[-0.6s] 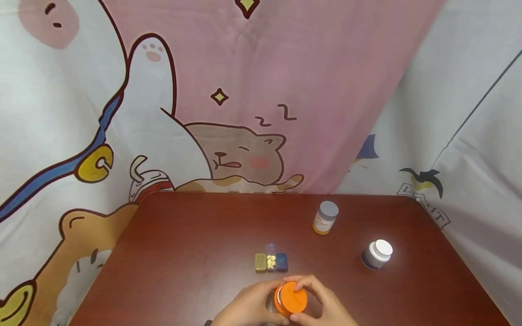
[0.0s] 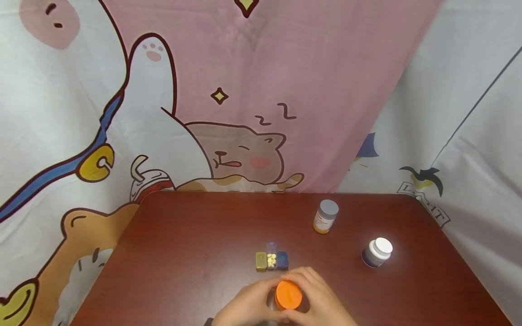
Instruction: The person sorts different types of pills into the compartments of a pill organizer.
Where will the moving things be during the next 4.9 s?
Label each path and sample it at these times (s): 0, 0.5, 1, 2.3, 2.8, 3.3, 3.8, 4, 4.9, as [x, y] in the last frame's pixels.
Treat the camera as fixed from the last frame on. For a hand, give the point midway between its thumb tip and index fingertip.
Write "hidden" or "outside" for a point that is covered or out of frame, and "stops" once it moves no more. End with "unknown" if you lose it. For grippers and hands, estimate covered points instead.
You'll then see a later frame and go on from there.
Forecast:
orange pill bottle: [285, 301] [286, 302] [285, 302] [286, 302] [285, 299] [285, 290] [296, 281] [316, 263] [347, 229]
orange bottle cap: [288, 294] [288, 295] [289, 295] [289, 294] [288, 293] [287, 283] [302, 270] [321, 253] [353, 219]
left hand: [293, 305] [292, 306] [291, 307] [292, 306] [292, 302] [290, 295] [287, 289] [284, 286] [267, 269]
right hand: [279, 301] [289, 294] [277, 297] [294, 294] [281, 297] [277, 285] [294, 270] [314, 253] [352, 218]

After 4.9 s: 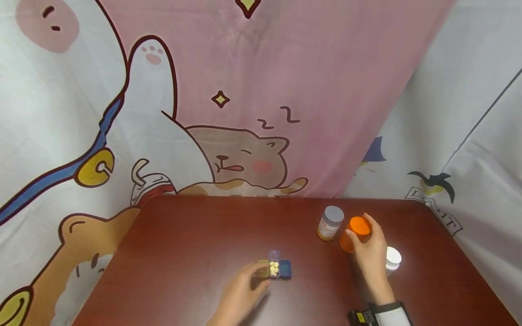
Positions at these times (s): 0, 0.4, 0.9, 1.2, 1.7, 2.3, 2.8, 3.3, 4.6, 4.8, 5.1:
three-compartment pill organizer: [274, 269] [274, 269] [273, 270] [270, 268] [263, 270] [260, 270] [258, 270] [263, 270] [273, 271] stops
left hand: [269, 278] [258, 272] [263, 272] [263, 272] [261, 272] [261, 273] [260, 273] [260, 273] [257, 268] [258, 268] [249, 270]
right hand: [358, 225] [337, 229] [276, 269] [272, 280] [261, 275] [262, 275] [265, 272] [260, 275] [327, 211] [328, 214] [327, 217]

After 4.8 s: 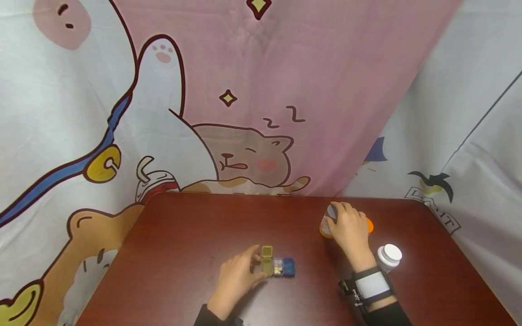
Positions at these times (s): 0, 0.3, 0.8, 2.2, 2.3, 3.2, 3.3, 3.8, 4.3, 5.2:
gray pill bottle with white label: [326, 225] [327, 225] [317, 266] [286, 296] [285, 297] [291, 306] [292, 306] [288, 294] stops
gray bottle cap with orange inner rim: [333, 212] [334, 214] [324, 254] [294, 291] [294, 292] [296, 301] [296, 301] [293, 288] [295, 287] [298, 288]
left hand: [262, 263] [254, 266] [276, 279] [295, 300] [295, 301] [300, 311] [300, 309] [298, 297] stops
right hand: [331, 212] [330, 215] [315, 253] [288, 296] [289, 297] [294, 306] [294, 307] [293, 292] [285, 292] [295, 291]

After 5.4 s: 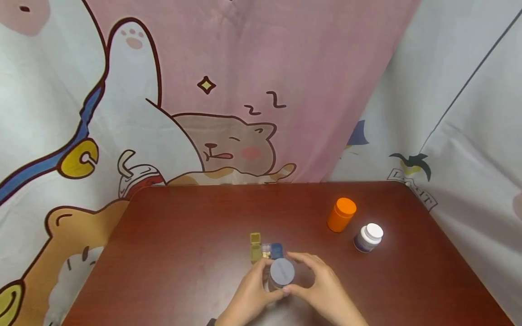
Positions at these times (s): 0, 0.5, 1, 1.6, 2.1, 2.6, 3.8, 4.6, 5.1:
gray bottle cap with orange inner rim: [282, 271] [282, 271] [282, 269] [282, 270] [282, 270] [282, 270] [302, 259] [351, 272] [352, 272]
left hand: [284, 281] [281, 282] [282, 280] [281, 281] [282, 281] [280, 282] [283, 281] [246, 251] [251, 248]
right hand: [283, 275] [276, 276] [276, 272] [277, 272] [283, 283] [276, 276] [299, 263] [351, 280] [294, 286]

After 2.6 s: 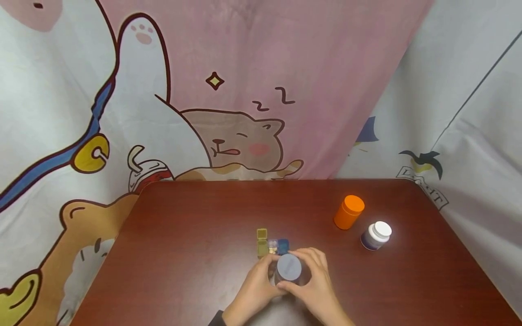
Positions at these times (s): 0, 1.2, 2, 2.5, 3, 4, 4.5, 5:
gray pill bottle with white label: [285, 275] [286, 274] [286, 275] [286, 275] [285, 277] [280, 238] [276, 239] [273, 238]
gray bottle cap with orange inner rim: [289, 266] [309, 257] [358, 270] stops
left hand: [287, 278] [289, 277] [253, 247] [258, 244] [261, 246] stops
right hand: [283, 272] [306, 260] [357, 277] [301, 283] [282, 280] [278, 238] stops

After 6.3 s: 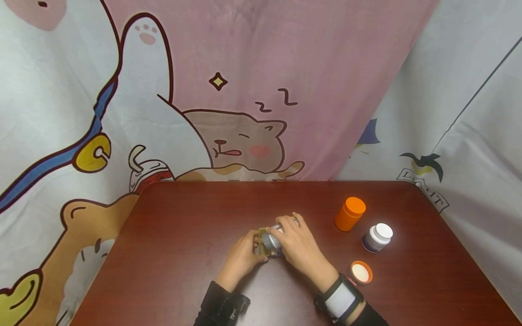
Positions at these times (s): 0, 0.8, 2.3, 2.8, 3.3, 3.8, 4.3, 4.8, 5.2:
gray pill bottle with white label: [273, 240] [272, 240] [270, 241] [271, 241] [276, 239] [286, 245] [291, 263] [289, 276] [291, 274]
right hand: [274, 235] [273, 234] [271, 234] [272, 235] [276, 238] [289, 244] [293, 267] [288, 280] [289, 277]

